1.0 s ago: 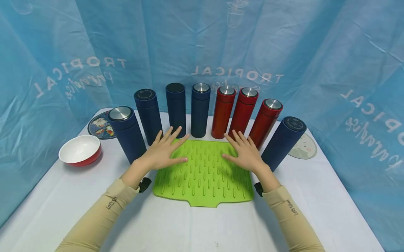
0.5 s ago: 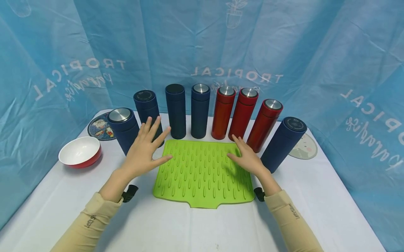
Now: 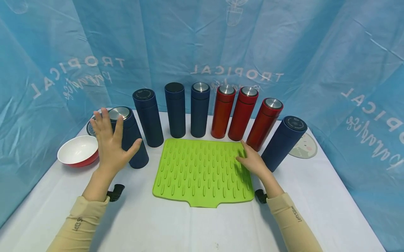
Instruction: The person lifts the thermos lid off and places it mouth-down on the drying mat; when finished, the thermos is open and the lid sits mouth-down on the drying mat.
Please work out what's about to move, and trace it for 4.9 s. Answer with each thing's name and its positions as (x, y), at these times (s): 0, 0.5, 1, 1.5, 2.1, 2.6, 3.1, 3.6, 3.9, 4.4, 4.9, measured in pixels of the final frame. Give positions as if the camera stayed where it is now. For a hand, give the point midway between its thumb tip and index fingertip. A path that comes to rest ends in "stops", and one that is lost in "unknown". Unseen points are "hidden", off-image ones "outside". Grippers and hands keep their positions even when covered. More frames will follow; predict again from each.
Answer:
navy blue thermos: (131, 139) (131, 139) (129, 140) (130, 139) (135, 139) (157, 136) (164, 148) (168, 151) (172, 152) (178, 151) (181, 150)
navy lid with silver top: (120, 116) (120, 116) (120, 117) (119, 117) (131, 117) (173, 124) (194, 137) (201, 147) (206, 149) (213, 149) (216, 149)
left hand: (129, 129) (118, 126) (121, 133) (123, 134) (131, 137) (152, 139) (168, 146) (179, 151) (182, 152) (189, 151) (192, 151)
right hand: (235, 148) (241, 156) (241, 158) (237, 157) (238, 157) (237, 157) (238, 157) (231, 148) (221, 141) (213, 137) (210, 141)

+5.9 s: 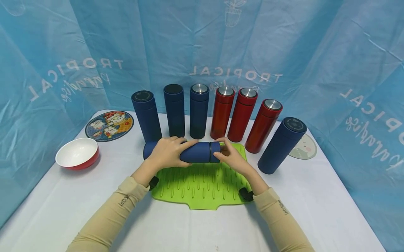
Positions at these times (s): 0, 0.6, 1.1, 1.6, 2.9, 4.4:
right hand: (210, 147) (212, 152) (212, 155) (211, 150) (214, 152) (215, 149)

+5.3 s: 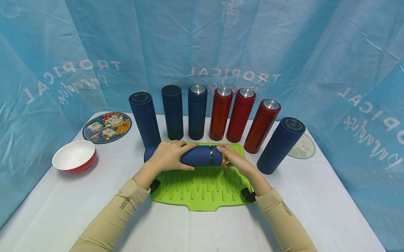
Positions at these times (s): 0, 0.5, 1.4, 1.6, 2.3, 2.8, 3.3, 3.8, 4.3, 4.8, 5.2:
navy blue thermos: (179, 156) (178, 156) (179, 156) (178, 155) (178, 156) (179, 156) (177, 156) (173, 155) (161, 147) (138, 145) (131, 146)
left hand: (191, 157) (190, 157) (190, 157) (190, 157) (190, 157) (190, 157) (189, 156) (183, 154) (163, 142) (135, 138) (126, 138)

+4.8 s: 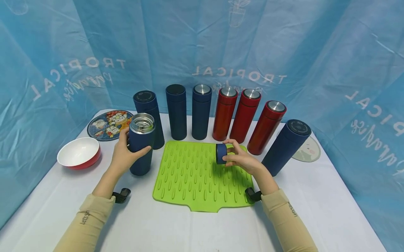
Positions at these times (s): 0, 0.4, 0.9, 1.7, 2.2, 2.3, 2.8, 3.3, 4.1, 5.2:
navy blue thermos: (141, 144) (134, 145) (130, 146) stops
navy lid with silver top: (221, 153) (221, 154) (215, 153) (203, 146) (201, 144) (201, 144) (197, 141) (192, 140) (178, 142) (174, 147)
left hand: (139, 136) (129, 137) (125, 138) (123, 141) (106, 138) (104, 136) (140, 148) (165, 154) (159, 162) (156, 169)
right hand: (219, 149) (218, 150) (212, 149) (197, 142) (194, 141) (194, 141) (192, 137) (186, 137) (172, 140) (169, 145)

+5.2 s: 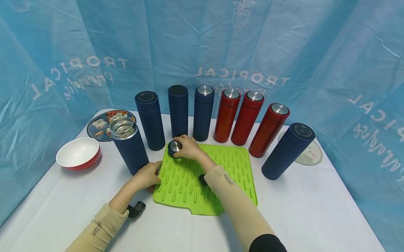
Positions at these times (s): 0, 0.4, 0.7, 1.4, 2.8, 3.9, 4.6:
left hand: (157, 171) (157, 171) (157, 171) (158, 169) (160, 162) (156, 121) (147, 115)
right hand: (170, 146) (171, 142) (181, 140) (212, 144) (245, 170) stops

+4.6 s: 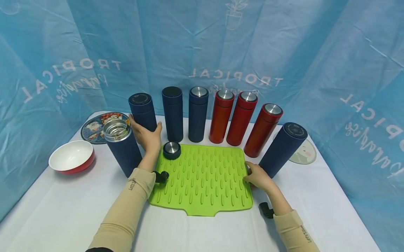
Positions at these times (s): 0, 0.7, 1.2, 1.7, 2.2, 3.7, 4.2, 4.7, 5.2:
navy blue thermos: (146, 122) (148, 116) (169, 115) (186, 129) (182, 153) stops
navy lid with black top: (140, 102) (145, 96) (169, 93) (197, 114) (217, 148) (220, 156) stops
left hand: (141, 117) (144, 111) (166, 112) (181, 130) (194, 152) (199, 158) stops
right hand: (239, 170) (239, 170) (239, 170) (237, 164) (222, 136) (214, 153) (215, 159) (218, 147) (216, 153)

